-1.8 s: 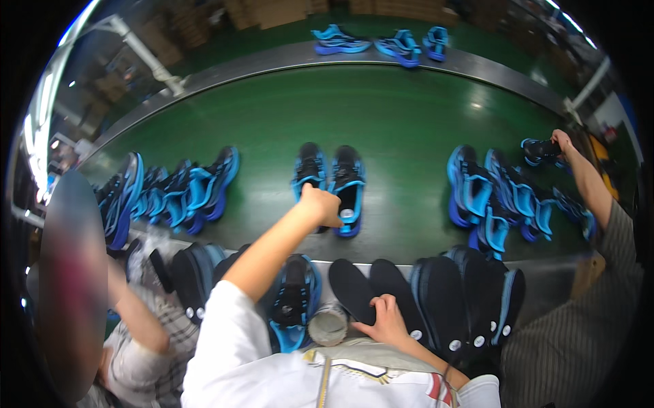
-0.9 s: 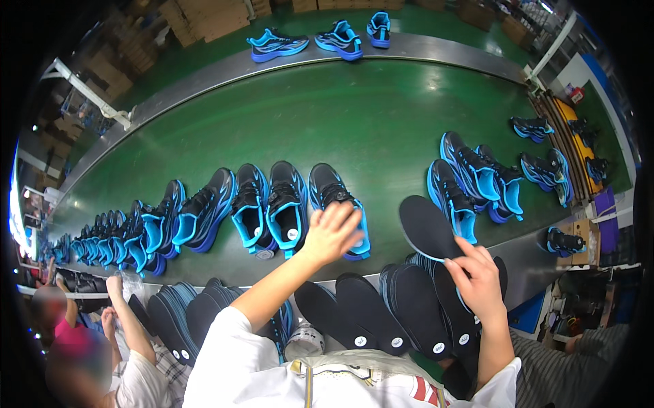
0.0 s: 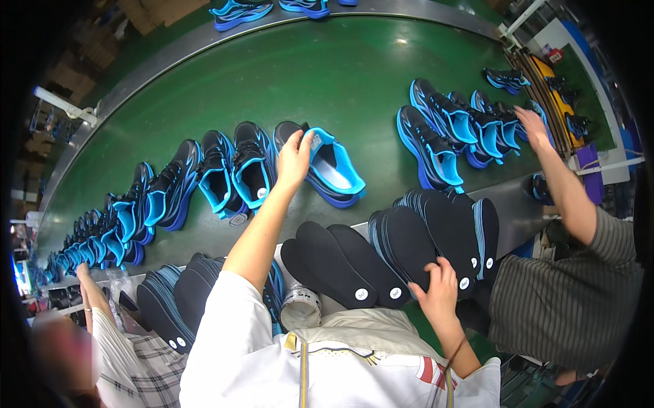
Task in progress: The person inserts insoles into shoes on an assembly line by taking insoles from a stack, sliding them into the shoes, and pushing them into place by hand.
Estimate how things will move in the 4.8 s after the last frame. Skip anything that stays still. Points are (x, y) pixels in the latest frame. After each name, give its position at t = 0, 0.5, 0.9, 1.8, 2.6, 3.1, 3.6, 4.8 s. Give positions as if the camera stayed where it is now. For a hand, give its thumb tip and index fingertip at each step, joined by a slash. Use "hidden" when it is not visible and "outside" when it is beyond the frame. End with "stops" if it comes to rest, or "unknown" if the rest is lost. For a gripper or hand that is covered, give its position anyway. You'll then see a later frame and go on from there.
black and blue sneaker: (320, 165) (342, 154) (338, 154) (340, 151) (341, 155) (338, 152) (339, 150) (336, 144)
black insole with blue underside: (412, 248) (409, 186) (412, 160) (356, 159) (353, 160) hidden hidden (354, 150)
left hand: (311, 134)/(302, 130) (336, 126)/(326, 125) (334, 130)/(322, 129) (337, 132)/(330, 132) (338, 135)/(337, 140) (348, 138)/(339, 128) (346, 139)/(338, 125) (303, 88)/(301, 93)
right hand: (414, 282)/(425, 273) (426, 223)/(428, 195) (426, 188)/(427, 172) (365, 180)/(370, 175) (353, 174)/(356, 172) (352, 174)/(344, 166) (342, 170)/(340, 169) (475, 224)/(480, 205)

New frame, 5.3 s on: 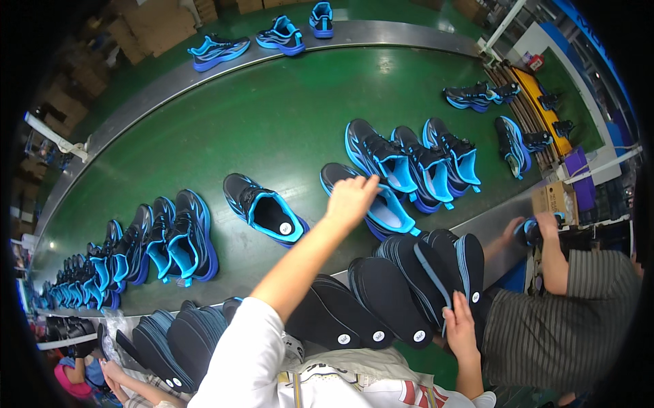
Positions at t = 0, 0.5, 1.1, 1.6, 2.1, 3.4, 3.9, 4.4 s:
black and blue sneaker: (370, 202) (321, 202) (320, 199) (321, 200) (330, 200) (332, 203) (310, 191) (310, 191)
black insole with blue underside: (436, 273) (379, 235) (338, 210) (332, 201) (341, 205) (345, 212) (318, 202) (318, 202)
left hand: (376, 194)/(371, 179) (306, 173)/(303, 175) (315, 174)/(309, 177) (312, 178)/(312, 179) (319, 184)/(318, 185) (335, 208)/(328, 192) (276, 162)/(273, 165) (381, 158)/(377, 132)
right hand: (448, 309)/(457, 292) (386, 231)/(391, 235) (346, 227)/(356, 213) (338, 214)/(340, 211) (348, 216)/(350, 210) (375, 244)/(377, 240) (365, 250)/(363, 232) (435, 320)/(450, 307)

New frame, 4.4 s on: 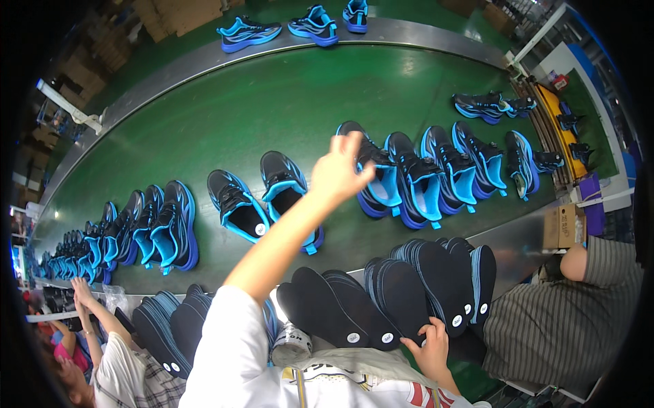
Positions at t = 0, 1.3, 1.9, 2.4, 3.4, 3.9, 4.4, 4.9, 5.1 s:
black and blue sneaker: (370, 173) (340, 199) (343, 203) (344, 202) (340, 194) (344, 202) (351, 193) stops
black and blue sneaker: (414, 180) (414, 180) (414, 180) (414, 180) (414, 180) (414, 180) (414, 180) (410, 183) (409, 193)
black insole with blue underside: (404, 298) (349, 211) (355, 212) (357, 206) (356, 215) (359, 221) (363, 208) stops
black insole with blue underside: hidden hidden hidden hidden hidden hidden (486, 267) (486, 231) (438, 223)
left hand: (364, 166)/(361, 138) (334, 169)/(333, 176) (341, 176)/(338, 181) (339, 178)/(338, 184) (348, 196)/(338, 179) (338, 209)/(338, 203) (330, 145)/(329, 128) (422, 162)/(414, 151) (414, 165)/(399, 172)
right hand: (405, 343)/(423, 333) (361, 228)/(363, 226) (365, 230)/(372, 230) (354, 221)/(357, 217) (352, 245)/(363, 242) (383, 280)/(377, 256) (477, 299)/(489, 283) (492, 235)/(491, 235) (443, 226)/(446, 228)

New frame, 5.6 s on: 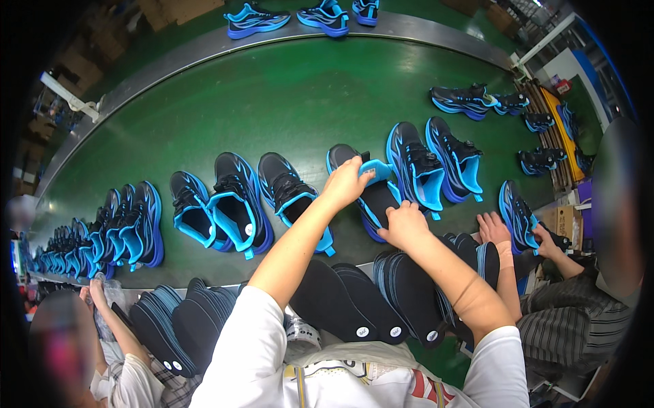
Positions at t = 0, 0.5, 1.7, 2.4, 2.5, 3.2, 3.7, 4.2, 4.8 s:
black and blue sneaker: (366, 192) (364, 192) (365, 199) (324, 174) stops
black and blue sneaker: (416, 167) (416, 167) (416, 167) (416, 167) (417, 172) (383, 189) (381, 188) (372, 174) (376, 183)
black insole with blue underside: (381, 204) (374, 198) (378, 214) (336, 184) stops
black insole with blue underside: hidden hidden hidden hidden hidden (467, 274) (439, 220) (385, 188) (386, 191)
left hand: (374, 174)/(357, 169) (366, 170)/(355, 178) (372, 194)/(358, 181) (416, 163)/(404, 134) (429, 183)/(424, 147) (391, 159)/(372, 169) (387, 159)/(373, 176) (383, 158)/(374, 169) (384, 162)/(371, 176)
right hand: (380, 228)/(396, 216) (375, 209)/(379, 208) (400, 257)/(399, 246) (497, 326)/(501, 328) (501, 311)/(507, 314) (474, 302)/(486, 281) (452, 246)/(455, 239) (385, 197)/(384, 193) (393, 218)/(392, 216)

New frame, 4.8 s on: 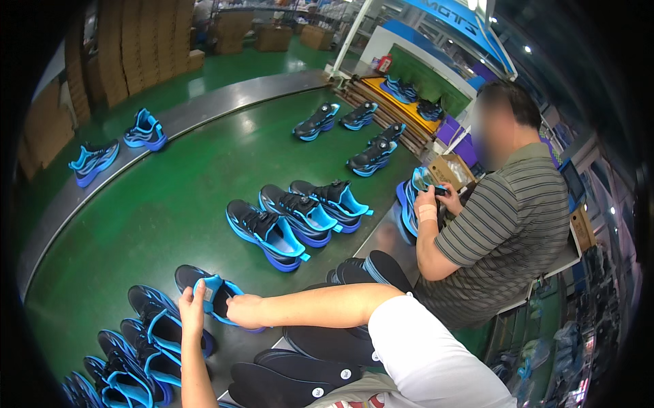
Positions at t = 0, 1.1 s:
left hand: (201, 281)/(200, 299) (204, 289)/(198, 279)
right hand: (244, 319)/(244, 317) (248, 332)/(254, 320)

